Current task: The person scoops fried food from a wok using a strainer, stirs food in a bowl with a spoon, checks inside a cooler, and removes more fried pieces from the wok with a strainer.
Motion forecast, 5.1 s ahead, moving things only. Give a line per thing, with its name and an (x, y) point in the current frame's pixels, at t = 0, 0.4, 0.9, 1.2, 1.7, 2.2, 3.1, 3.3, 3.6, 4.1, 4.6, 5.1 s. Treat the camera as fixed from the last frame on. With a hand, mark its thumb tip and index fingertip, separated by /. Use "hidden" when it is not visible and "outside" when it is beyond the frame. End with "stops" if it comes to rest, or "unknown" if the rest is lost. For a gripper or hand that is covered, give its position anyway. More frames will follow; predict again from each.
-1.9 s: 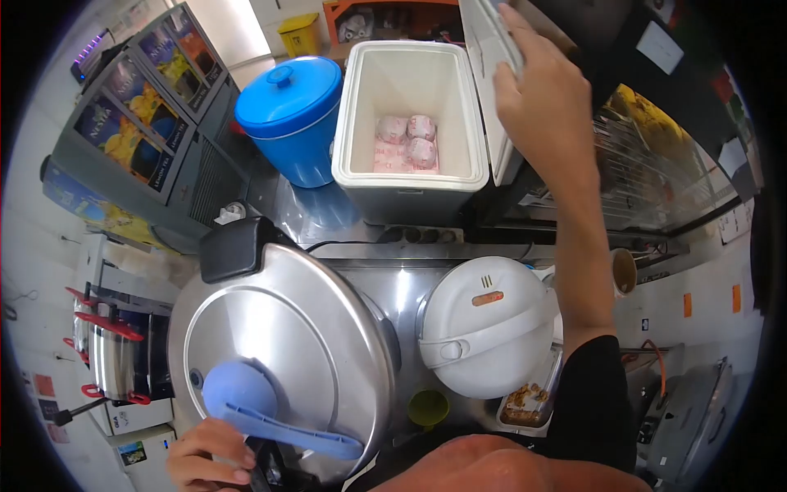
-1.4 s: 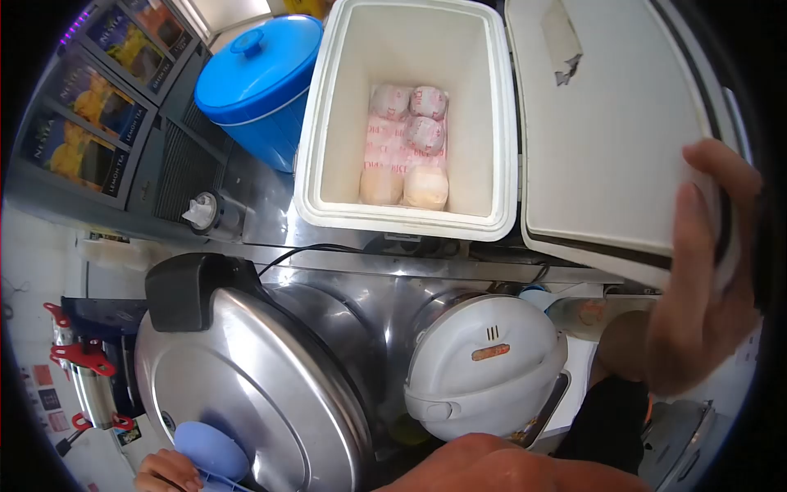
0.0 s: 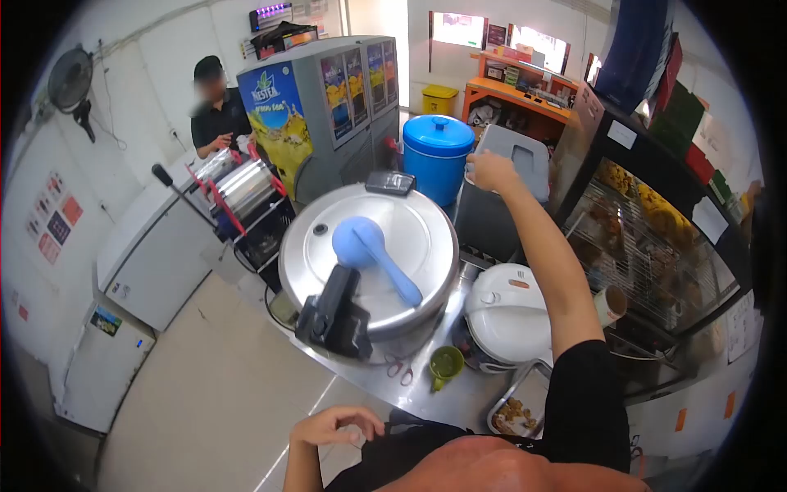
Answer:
gray cooler lid: (512, 160) (537, 199) (537, 199) hidden hidden hidden hidden hidden hidden hidden hidden hidden
left hand: (362, 437)/(378, 426) (407, 482)/(407, 475) outside outside outside outside unknown
right hand: (470, 173)/(471, 161) (535, 458)/(515, 441) outside outside unknown

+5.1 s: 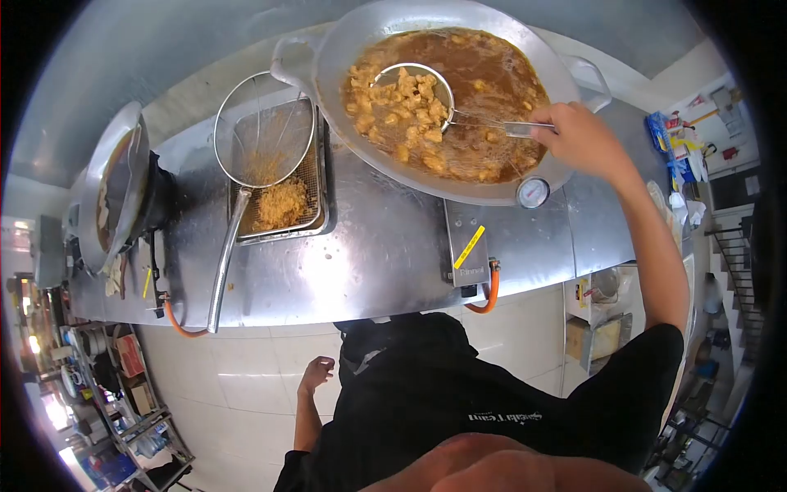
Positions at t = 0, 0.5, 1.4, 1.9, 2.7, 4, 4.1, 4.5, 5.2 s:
small metal mesh strainer: (412, 101) (414, 109) (405, 101) (442, 77) (459, 49) (395, 117) (396, 99) (400, 77) outside
large long-handled metal strainer: (264, 130) (264, 130) (264, 130) (264, 130) (264, 130) (264, 130) (264, 130) (264, 130) (235, 113)
batch of golden fried food pieces: (406, 107) (399, 119) (385, 108) (411, 141) (411, 141) (383, 117) (385, 100) (387, 82) (432, 108)
left hand: (331, 364)/(333, 363) (318, 360)/(320, 359) (300, 366)/(301, 366) (301, 361)/(302, 360) (321, 373)/(322, 370) (296, 362)/(300, 362) (291, 355)/(297, 355) (197, 338)/(221, 336) (220, 329)/(212, 307)
right hand: (541, 133)/(540, 128) (547, 161)/(547, 152) (542, 184)/(545, 177) (578, 183)/(580, 175) (524, 87)/(524, 87) (523, 196)/(526, 207) (528, 188)/(532, 199) (538, 140)/(543, 138) (544, 128)/(536, 122)

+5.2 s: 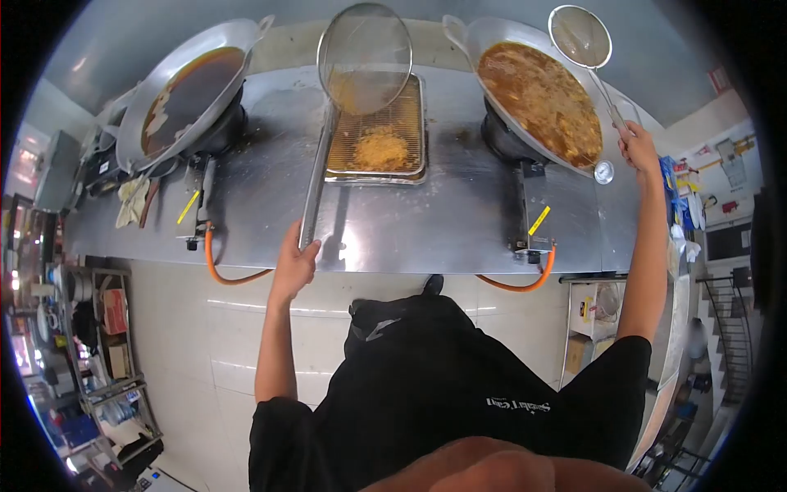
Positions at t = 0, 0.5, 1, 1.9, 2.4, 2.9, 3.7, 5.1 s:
small metal mesh strainer: (580, 37) (437, 8) (412, 44) (390, 104) stops
large long-handled metal strainer: (365, 59) (350, 35) (357, 64) outside (613, 80) (562, 98) (544, 83) (544, 92)
batch of golden fried food pieces: (541, 105) (541, 105) (541, 105) (541, 105) (541, 105) (541, 105) (542, 80) (555, 90)
left hand: (317, 246)/(308, 223) (306, 240)/(290, 210) (313, 253)/(300, 224) (512, 237)/(510, 229) (488, 274)/(489, 262) (460, 267)/(462, 253) (461, 272)/(460, 263) (471, 268)/(470, 259)
right hand: (621, 128)/(614, 125) (502, 98)/(497, 94) (476, 146)/(474, 137) (552, 165)/(550, 158) (656, 212)/(662, 206) (627, 202)/(625, 201) (596, 238)/(590, 229) (615, 200)/(606, 191)

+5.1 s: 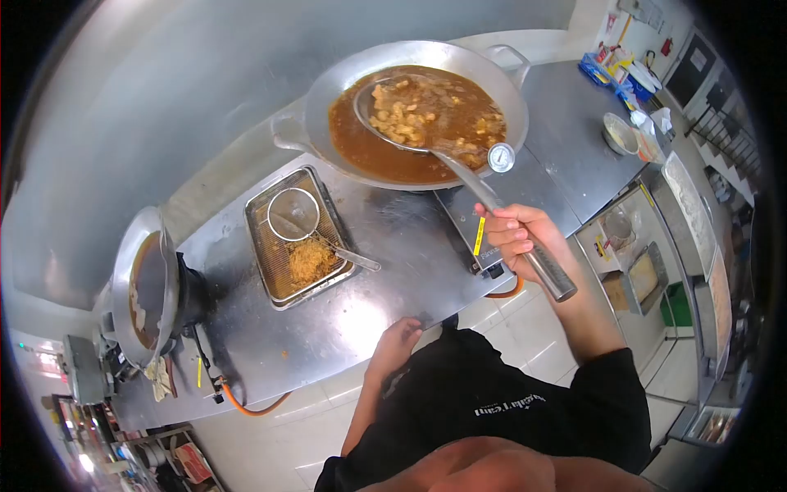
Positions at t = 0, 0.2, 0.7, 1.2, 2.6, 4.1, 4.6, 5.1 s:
small metal mesh strainer: (294, 214) (294, 214) (294, 214) (294, 214) (294, 214) (294, 214) (292, 214) (158, 236)
large long-handled metal strainer: (407, 111) (420, 107) (423, 89) (429, 89) (391, 99) (409, 78) (278, 58) (211, 179)
batch of golden fried food pieces: (403, 111) (417, 107) (416, 94) (428, 90) (388, 106) (404, 86) (271, 67) (212, 186)
left hand: (420, 333)/(418, 324) (416, 332)/(414, 324) (413, 332)/(410, 325) (408, 336)/(405, 327) (430, 318)/(429, 318) (429, 314)/(435, 326) (325, 268)/(334, 273) (215, 365)/(228, 368)
right hand: (501, 210)/(484, 210) (497, 199)/(484, 199) (510, 190)/(502, 189) (501, 205)/(502, 196) (485, 252)/(472, 240) (502, 227)/(482, 218) (360, 251)/(342, 235) (286, 308)/(281, 298)

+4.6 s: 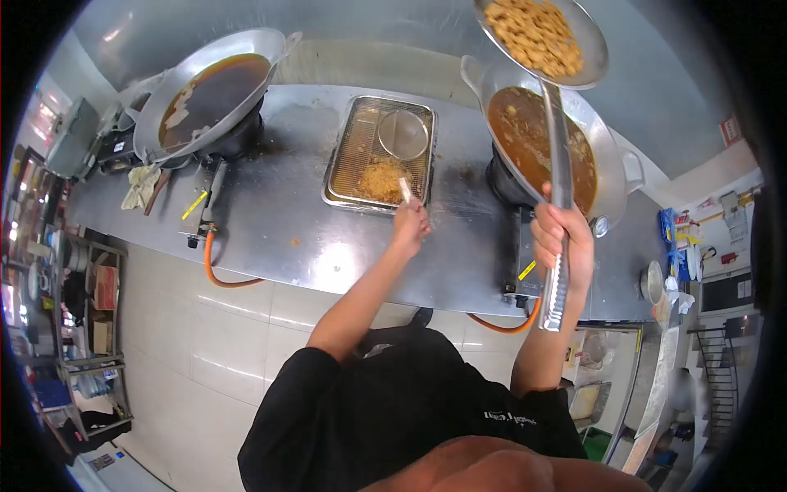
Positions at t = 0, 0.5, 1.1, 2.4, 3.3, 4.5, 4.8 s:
small metal mesh strainer: (403, 135) (297, 49) (331, 73) (583, 179) (552, 149) (521, 125) (516, 121)
large long-handled metal strainer: (541, 34) (396, 50) (385, 117) stops
batch of golden fried food pieces: (534, 34) (393, 55) (380, 123) stops
left hand: (416, 197)/(420, 206) (286, 198)/(300, 211) (326, 209)/(339, 221) (434, 311)/(434, 309) (428, 306)/(426, 306) stops
right hand: (558, 205)/(548, 185) (422, 199)/(416, 188) (364, 239)/(365, 240) (613, 201)/(612, 199) (615, 195)/(610, 198) (577, 169)/(573, 169) (568, 166)/(564, 167)

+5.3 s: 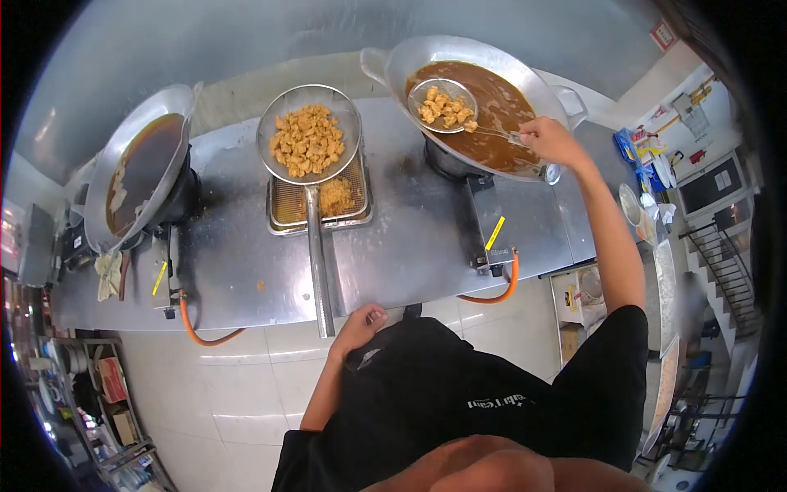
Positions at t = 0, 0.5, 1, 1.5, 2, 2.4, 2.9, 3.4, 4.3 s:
small metal mesh strainer: (443, 106) (344, 48) (304, 80) (405, 25) (504, 120) (504, 145) (536, 88) (452, 30) (443, 22)
left hand: (386, 317)/(383, 316) (368, 334)/(366, 336) (322, 359)/(327, 364) (331, 345)/(332, 350) (339, 338)/(338, 344) (353, 334)/(351, 338) (357, 340)/(354, 345) (350, 351)/(349, 357) (335, 373)/(336, 376)
right hand: (524, 138)/(523, 138) (435, 56)/(439, 54) (345, 89)/(347, 90) (489, 52)/(490, 58) (574, 150)/(573, 147) (587, 162)/(585, 164) (594, 117)/(595, 120) (538, 62)/(536, 61) (527, 38)/(531, 39)

